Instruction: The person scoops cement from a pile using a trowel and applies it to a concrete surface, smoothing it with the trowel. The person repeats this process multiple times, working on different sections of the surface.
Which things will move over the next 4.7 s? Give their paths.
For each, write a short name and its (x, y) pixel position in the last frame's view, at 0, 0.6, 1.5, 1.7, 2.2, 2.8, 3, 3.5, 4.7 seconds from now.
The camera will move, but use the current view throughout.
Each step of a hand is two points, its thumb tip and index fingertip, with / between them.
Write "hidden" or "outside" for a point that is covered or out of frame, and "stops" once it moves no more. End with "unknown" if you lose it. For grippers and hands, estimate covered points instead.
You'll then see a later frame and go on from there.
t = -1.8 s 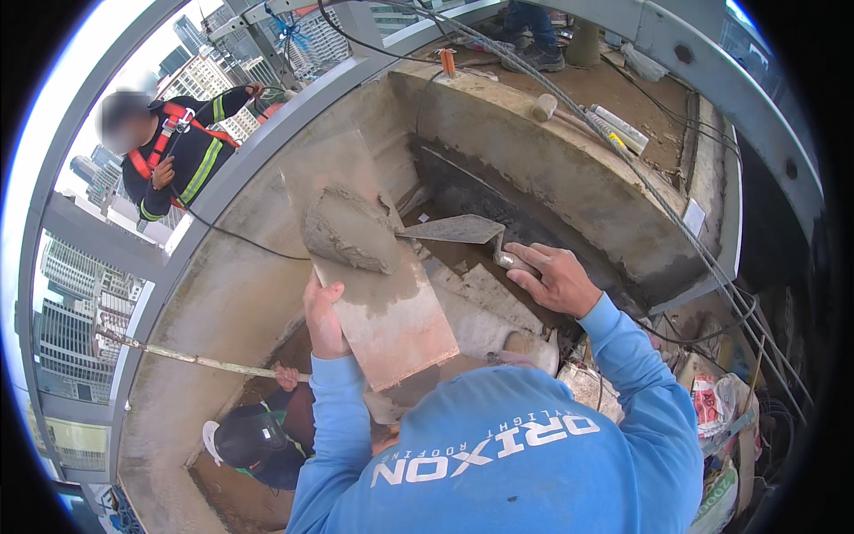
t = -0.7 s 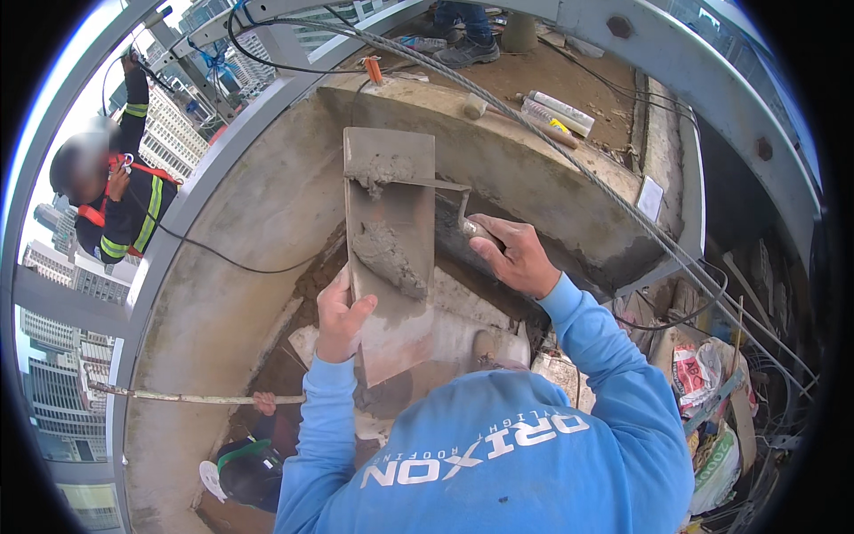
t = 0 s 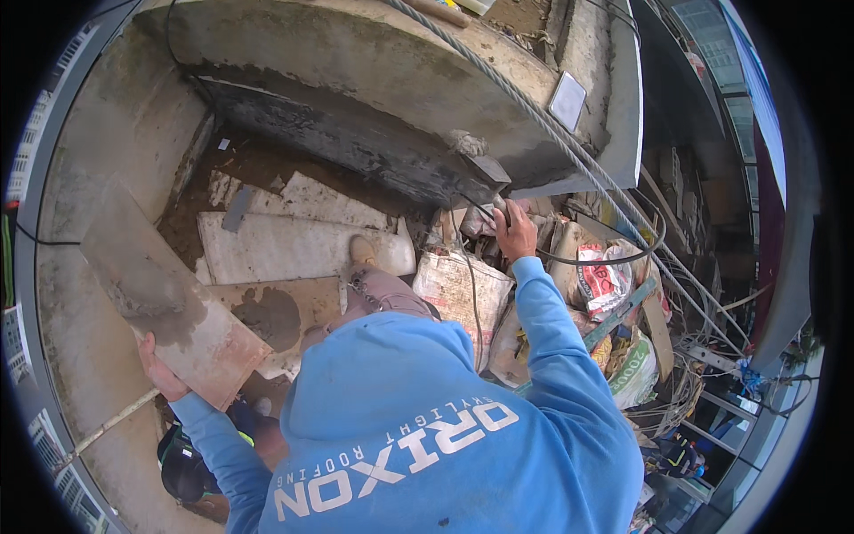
pointed metal trowel: (488, 175) (498, 201) (496, 195) (497, 192) (499, 186) (501, 180) (430, 130) (249, 165) (497, 183)
rectangular tile with wet cement: (167, 300) (206, 308) (204, 289) (203, 282) (212, 285) (180, 325) (165, 294) (139, 279) (222, 275)
left hand: (145, 334)/(152, 314) (175, 334)/(183, 319) (184, 324)/(180, 293) (187, 313)/(182, 283) (194, 307)/(191, 279) (165, 338)/(154, 306) (139, 327)/(127, 287) (118, 322)/(100, 253) (189, 302)/(193, 287)
right hand: (493, 212)/(505, 200) (504, 202)/(518, 204) (504, 194)/(514, 193) (503, 191)/(512, 187) (504, 213)/(508, 205) (519, 191)/(532, 186) (468, 172)/(482, 164) (355, 210)/(322, 167) (505, 199)/(514, 194)

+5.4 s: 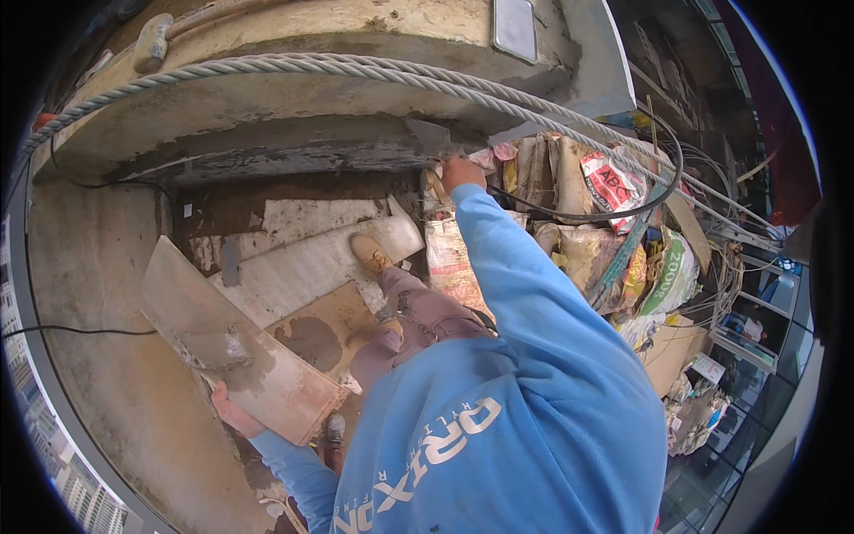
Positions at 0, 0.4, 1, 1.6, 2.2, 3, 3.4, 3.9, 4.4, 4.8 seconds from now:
pointed metal trowel: (434, 140) (476, 151) (476, 164) (450, 156) (439, 155) (439, 151) (394, 156) (370, 156) (473, 156) (482, 159)
left hand: (216, 385)/(220, 357) (213, 389)/(221, 367) (220, 386)/(229, 360) (209, 382)/(219, 356) (223, 393)/(231, 367) (224, 399)/(229, 370) (226, 391)/(231, 359) (231, 398)/(236, 373) (228, 395)/(235, 366) (223, 388)/(231, 359)
right hand: (445, 167)/(454, 168) (484, 174)/(487, 174) (480, 173)/(490, 182) (456, 164)/(454, 176) (428, 161)/(420, 172) (448, 158)/(437, 170) (395, 159)/(391, 176) (375, 164)/(387, 171) (479, 168)/(489, 172) (489, 173)/(497, 181)

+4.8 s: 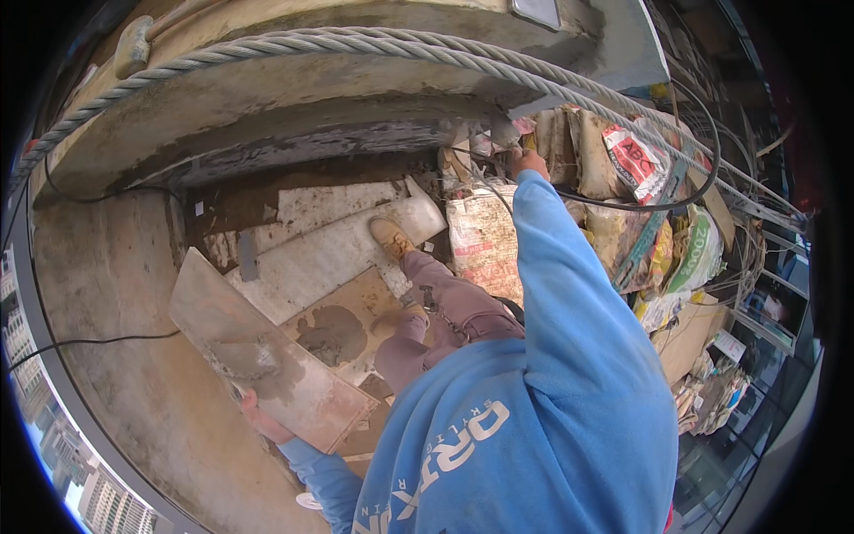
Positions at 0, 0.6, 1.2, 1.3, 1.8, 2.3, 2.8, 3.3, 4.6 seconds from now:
pointed metal trowel: (504, 133) (502, 132) (373, 151) (351, 142) (320, 197) (347, 99) (449, 130) (418, 116) (476, 142)
rectangular tile with wet cement: (264, 355) (266, 350) (261, 336) (265, 321) (249, 275) (299, 264) (266, 308) (273, 314) (279, 330)
left hand: (246, 394)/(252, 361) (250, 389)/(254, 357) (245, 373)/(249, 341) (244, 358)/(245, 326) (233, 312)/(218, 264) (286, 324)/(270, 274) (246, 347)/(246, 316) (252, 357)/(257, 325) (261, 370)/(269, 334)
right hand: (513, 149)/(522, 156) (514, 150)/(523, 166) (401, 156)/(411, 166) (398, 163)/(404, 161) (409, 228)/(385, 183) (389, 151)/(390, 110) (456, 131)/(465, 119) (434, 142)/(444, 135) (486, 157)/(492, 163)

